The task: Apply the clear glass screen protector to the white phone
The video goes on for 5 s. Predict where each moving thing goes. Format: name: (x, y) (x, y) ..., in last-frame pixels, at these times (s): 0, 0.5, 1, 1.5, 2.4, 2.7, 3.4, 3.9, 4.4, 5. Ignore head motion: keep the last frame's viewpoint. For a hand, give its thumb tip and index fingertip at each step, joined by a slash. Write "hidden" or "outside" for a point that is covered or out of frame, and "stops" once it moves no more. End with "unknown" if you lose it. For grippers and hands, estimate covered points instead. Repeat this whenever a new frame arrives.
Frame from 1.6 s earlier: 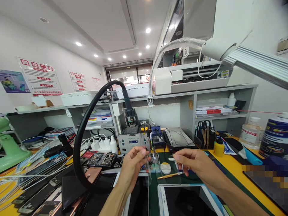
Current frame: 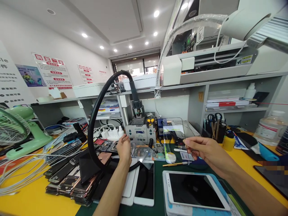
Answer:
clear glass screen protector: (175, 140) (175, 141) (174, 141) (181, 162) (187, 176) (189, 177) (190, 163) (191, 178) (194, 185) (197, 187)
clear plastic backing film: (141, 154) (140, 152) (146, 157) (150, 159) stops
left hand: (127, 135)/(126, 134) (129, 134)/(129, 134) (131, 135)/(129, 133) (148, 139)/(148, 136) (177, 182)/(175, 153) (176, 184)/(176, 158) (177, 173)/(170, 151) (178, 189)/(173, 163) (175, 192)/(169, 164) (172, 201)/(167, 167)
right hand: (184, 141)/(182, 143) (184, 141)/(181, 142) (183, 141)/(181, 143) (184, 152)/(188, 157) (188, 158)/(186, 160) (187, 159)/(184, 160) (201, 146)/(197, 148) (208, 143)/(202, 156) (221, 145)/(195, 140) (226, 150)/(197, 141)

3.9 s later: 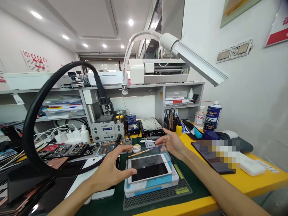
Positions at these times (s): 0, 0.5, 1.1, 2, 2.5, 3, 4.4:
clear glass screen protector: (148, 157) (149, 161) (151, 161) (149, 162) (149, 163) (150, 163) (148, 167)
left hand: (135, 167)/(134, 148) (134, 173)/(131, 150) (132, 181)/(129, 153) (132, 180)/(131, 154) stops
right hand: (162, 128)/(157, 139) (168, 127)/(153, 127) (169, 128)/(154, 127) (166, 131)/(153, 131) (163, 132)/(152, 132) (163, 133)/(152, 133) (167, 130)/(154, 133)

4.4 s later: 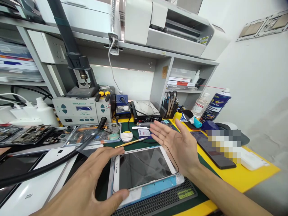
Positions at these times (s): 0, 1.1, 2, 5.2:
left hand: (119, 183)/(120, 149) (123, 185)/(124, 149) (128, 181)/(127, 149) unknown
right hand: (176, 118)/(154, 120) (174, 119)/(157, 121) (173, 121)/(157, 126) unknown

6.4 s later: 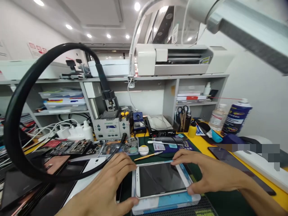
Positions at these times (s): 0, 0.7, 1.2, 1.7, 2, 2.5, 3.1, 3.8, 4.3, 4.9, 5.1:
left hand: (132, 196)/(139, 170) (126, 195)/(133, 185) (129, 196)/(134, 185) (131, 196)/(134, 184) (131, 197)/(134, 184) (132, 197)/(131, 186) (134, 198)/(136, 173) (134, 198)/(138, 168) (134, 198)/(140, 163) (134, 194)/(139, 162) (132, 194)/(139, 161)
right hand: (191, 195)/(172, 165) (187, 191)/(172, 165) (185, 190)/(171, 165) (188, 192)/(174, 167) (188, 191)/(173, 167) (187, 190)/(174, 168) (186, 192)/(172, 167) (188, 192)/(172, 166) (188, 192)/(172, 165) (191, 196)/(173, 164) (193, 195)/(173, 162)

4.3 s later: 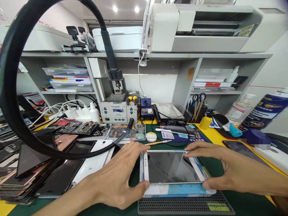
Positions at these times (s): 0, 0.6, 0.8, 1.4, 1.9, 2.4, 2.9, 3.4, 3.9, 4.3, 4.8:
left hand: (143, 184)/(150, 150) (142, 179)/(149, 148) (140, 178)/(149, 147) (138, 177)/(146, 148) (138, 182)/(149, 153) (131, 183)/(147, 170) (132, 188)/(151, 177) (131, 192)/(152, 179) (130, 188)/(152, 176) (133, 188)/(152, 175) (132, 186)/(152, 173)
right hand: (203, 185)/(185, 156) (208, 190)/(186, 155) (210, 190)/(186, 153) (210, 190)/(187, 152) (208, 184)/(187, 152) unknown

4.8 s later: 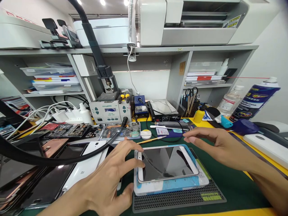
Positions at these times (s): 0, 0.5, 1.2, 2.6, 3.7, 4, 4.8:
left hand: (125, 187)/(145, 171) (126, 184)/(145, 169) (129, 179)/(145, 162) (131, 171)/(148, 155) (135, 172)/(152, 153) (137, 170)/(153, 152) (130, 170)/(143, 163)
right hand: (188, 139)/(181, 135) (188, 139)/(181, 134) (188, 139)/(181, 135) (188, 142)/(181, 137) (189, 143)/(182, 140) stops

